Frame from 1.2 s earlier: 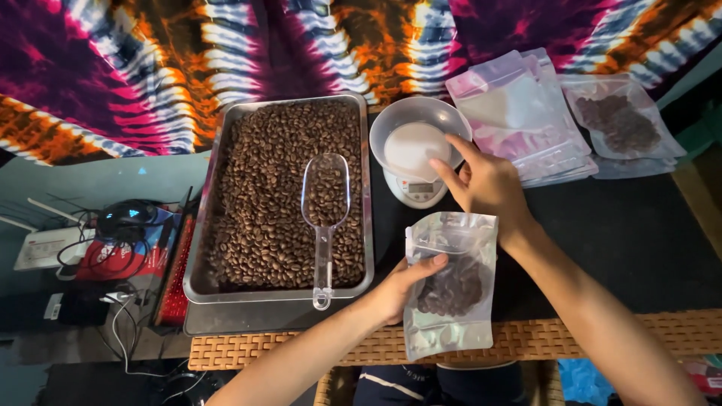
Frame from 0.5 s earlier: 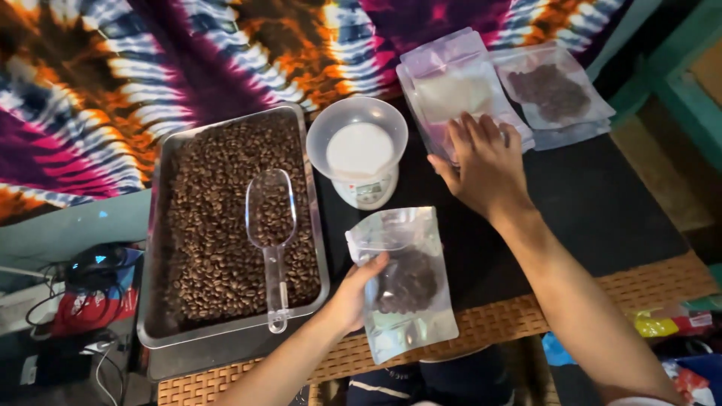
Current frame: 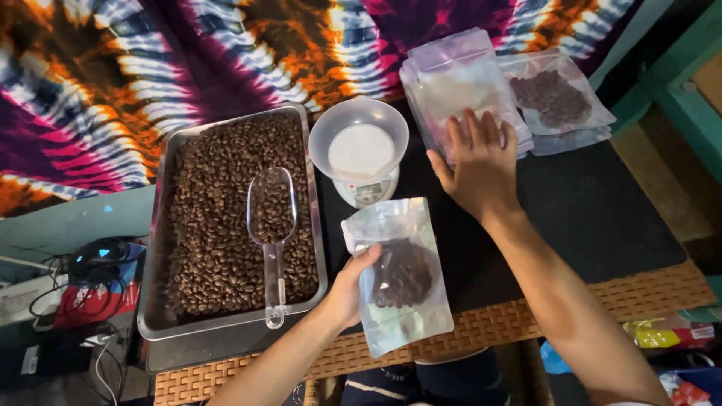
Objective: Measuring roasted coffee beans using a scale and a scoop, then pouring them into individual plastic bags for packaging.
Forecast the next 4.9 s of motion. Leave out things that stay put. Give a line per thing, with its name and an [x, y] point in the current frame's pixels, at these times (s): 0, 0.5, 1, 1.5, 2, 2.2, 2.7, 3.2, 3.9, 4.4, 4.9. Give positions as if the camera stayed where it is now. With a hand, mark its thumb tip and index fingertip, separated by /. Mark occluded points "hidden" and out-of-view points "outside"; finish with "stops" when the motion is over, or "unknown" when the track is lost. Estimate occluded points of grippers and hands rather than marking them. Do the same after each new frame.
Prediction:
clear pouch of coffee beans: [398, 276] [396, 259] [385, 260] [387, 267] [388, 269] [388, 270] [391, 261] [391, 230] [574, 122] [573, 61] [541, 79]
left hand: [390, 240]/[401, 240] [368, 226]/[372, 218] [349, 220]/[347, 238] [371, 214]/[369, 225] [382, 219]/[375, 222] [385, 222]/[379, 222] [370, 214]/[375, 218] [343, 212]/[363, 204] [442, 276]/[448, 240] [552, 271]/[561, 244] [511, 276]/[519, 256]
right hand: [429, 149]/[450, 119] [410, 214]/[418, 209] [403, 210]/[419, 219] [389, 217]/[403, 227] [377, 224]/[389, 228] [377, 226]/[386, 226] [401, 211]/[409, 214] [405, 249]/[408, 231] [588, 157]/[627, 115] [585, 75]/[615, 34] [523, 102]/[537, 70]

